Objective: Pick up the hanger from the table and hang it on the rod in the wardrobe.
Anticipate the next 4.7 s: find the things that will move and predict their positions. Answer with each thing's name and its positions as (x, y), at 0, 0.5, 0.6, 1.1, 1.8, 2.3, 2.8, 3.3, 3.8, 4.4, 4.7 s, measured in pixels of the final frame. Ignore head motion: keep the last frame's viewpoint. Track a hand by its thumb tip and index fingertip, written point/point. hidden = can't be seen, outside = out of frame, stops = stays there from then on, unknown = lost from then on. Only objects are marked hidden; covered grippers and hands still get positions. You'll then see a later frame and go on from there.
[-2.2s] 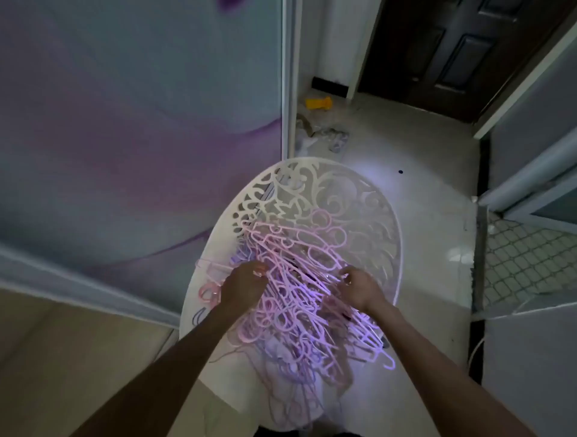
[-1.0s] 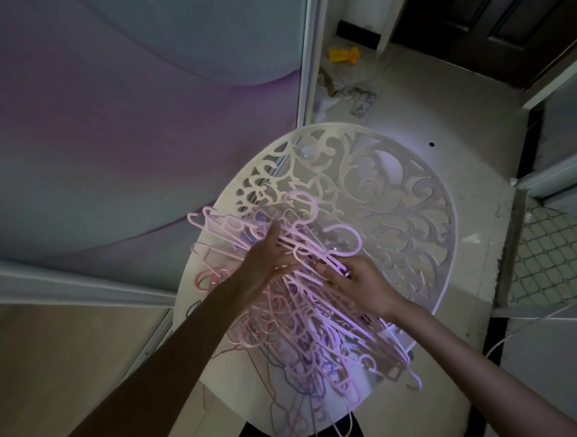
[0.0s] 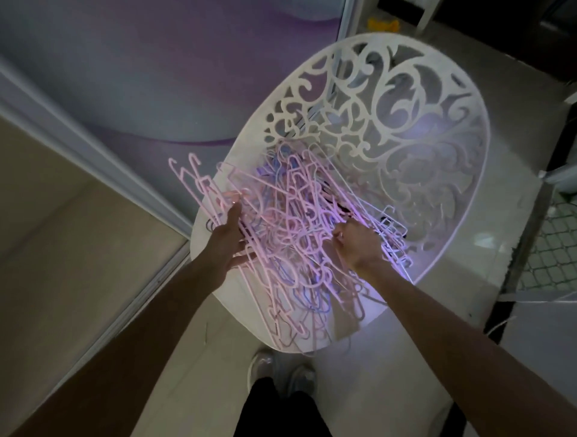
white wire hanger: (361, 216) (359, 222) (361, 221) (383, 214) outside hidden hidden hidden hidden hidden hidden
pink plastic hanger: (248, 230) (254, 241) (257, 242) (257, 234) hidden hidden hidden hidden hidden hidden hidden
pink plastic hanger: (252, 261) (260, 268) (263, 269) (265, 264) hidden hidden hidden hidden hidden hidden hidden
left hand: (239, 202)/(257, 224) (242, 210)/(263, 226) (245, 209)/(267, 227) (239, 192)/(263, 211) unknown
right hand: (333, 235)/(336, 234) (358, 215)/(355, 216) (362, 215)/(358, 216) (400, 194)/(394, 193) unknown

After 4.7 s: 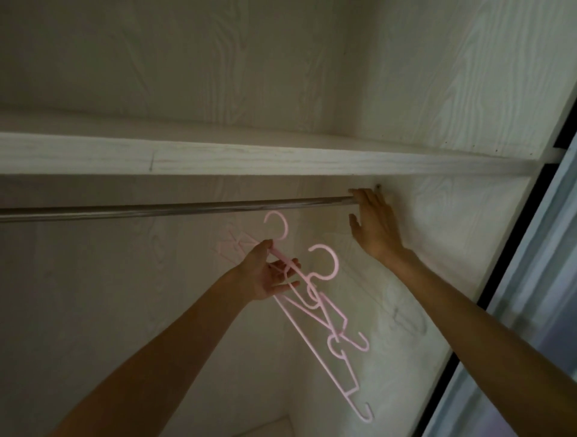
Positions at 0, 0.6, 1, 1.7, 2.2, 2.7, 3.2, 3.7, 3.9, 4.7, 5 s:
pink plastic hanger: (287, 275) (314, 304) (330, 240) (330, 258) (367, 253) (373, 253) stops
pink plastic hanger: (308, 311) (293, 343) (272, 294) (276, 279) (283, 281) (332, 299) (360, 275) (348, 248) (347, 251) (370, 253) (372, 255)
left hand: (279, 243)/(288, 259) (260, 280)/(286, 299) (247, 266)/(247, 272) (248, 247)/(248, 254) (254, 246)/(258, 252) (282, 251)/(292, 260) (279, 202)/(278, 196) (264, 215)/(271, 203) (260, 211)/(268, 205) (270, 209)/(273, 208) (271, 232)/(275, 192)
right hand: (354, 216)/(353, 194) (328, 315)/(322, 328) (345, 243)/(345, 249) (329, 210)/(331, 185) (358, 212)/(361, 181) (322, 294)/(317, 276) (353, 245)/(345, 241) (338, 223)/(342, 224) (342, 218)/(355, 201) (367, 213)/(366, 190) (372, 222)/(370, 196)

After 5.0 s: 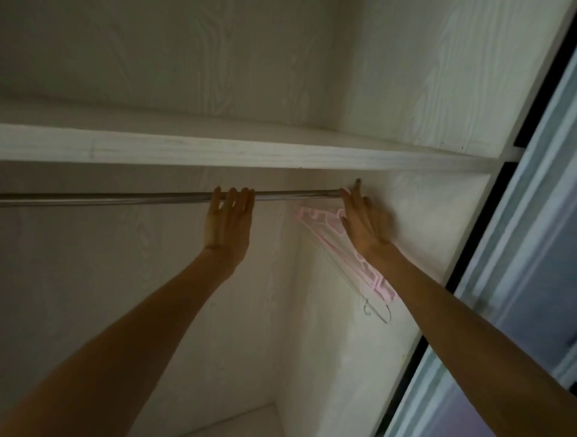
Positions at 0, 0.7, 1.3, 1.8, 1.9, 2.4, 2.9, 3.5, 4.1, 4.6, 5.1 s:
left hand: (246, 223)/(250, 184) outside outside outside outside outside outside outside outside outside outside
right hand: (348, 216)/(347, 190) outside outside outside outside outside outside outside outside outside outside

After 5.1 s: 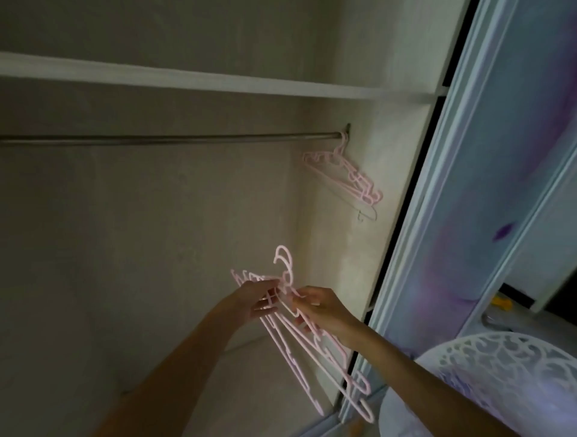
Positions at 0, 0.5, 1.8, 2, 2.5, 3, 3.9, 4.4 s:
pink plastic hanger: (307, 315) (319, 223) (314, 167) (328, 167) (336, 166) (338, 158) (338, 158) hidden
pale pink plastic hanger: (302, 333) (279, 260) (283, 205) (285, 206) (291, 207) (307, 231) (303, 181) (332, 174)
pink plastic hanger: (279, 338) (262, 273) (263, 227) (265, 225) (270, 227) (293, 232) (258, 227) (264, 223)
left hand: (281, 283)/(281, 288) (266, 227)/(263, 232) (267, 176)/(265, 181) (269, 175)/(265, 181) (276, 175)/(273, 181) (290, 186)/(287, 191) (255, 177)/(260, 178) (254, 172)/(262, 175)
right hand: (286, 295)/(286, 302) (316, 210)/(312, 217) (309, 146)/(307, 128) (324, 144)/(325, 127) (330, 147)/(334, 131) (295, 202)/(294, 207) (301, 142)/(310, 126) (326, 146)/(327, 128)

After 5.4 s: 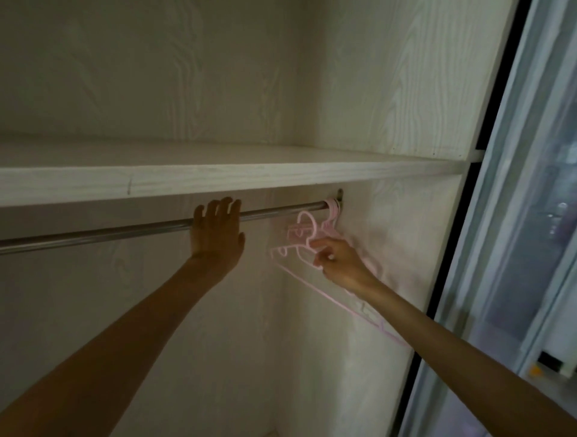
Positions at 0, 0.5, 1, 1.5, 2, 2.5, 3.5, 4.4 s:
pink plastic hanger: (325, 279) (303, 262) (301, 262) (328, 256) (325, 248) (332, 263) stops
left hand: (244, 229)/(236, 197) (229, 236)/(232, 204) (231, 241)/(230, 203) (230, 244)/(230, 202) (270, 295)/(268, 258) outside outside outside
right hand: (320, 257)/(310, 245) (293, 242)/(287, 236) (291, 230)/(290, 206) (324, 228)/(325, 202) (347, 288)/(339, 275) outside outside outside

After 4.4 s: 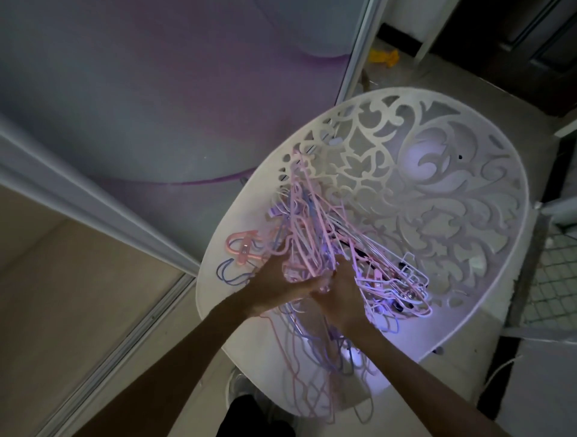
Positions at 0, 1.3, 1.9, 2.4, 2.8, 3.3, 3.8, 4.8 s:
small pink plastic hanger: (305, 230) (254, 268) (240, 250) (254, 258) (135, 361) hidden hidden hidden
pink wire hanger: hidden (350, 253) (355, 254) (361, 245) (360, 316) hidden hidden hidden
white wire hanger: hidden hidden (350, 251) (356, 249) (348, 323) hidden hidden hidden
left hand: (324, 279)/(313, 245) (249, 244)/(257, 249) (230, 248)/(240, 252) (256, 240)/(258, 231) (183, 294)/(179, 286) unknown
right hand: (306, 290)/(328, 262) (331, 274)/(338, 244) (342, 260)/(337, 253) (357, 242)/(346, 244) (305, 255)/(293, 254) unknown

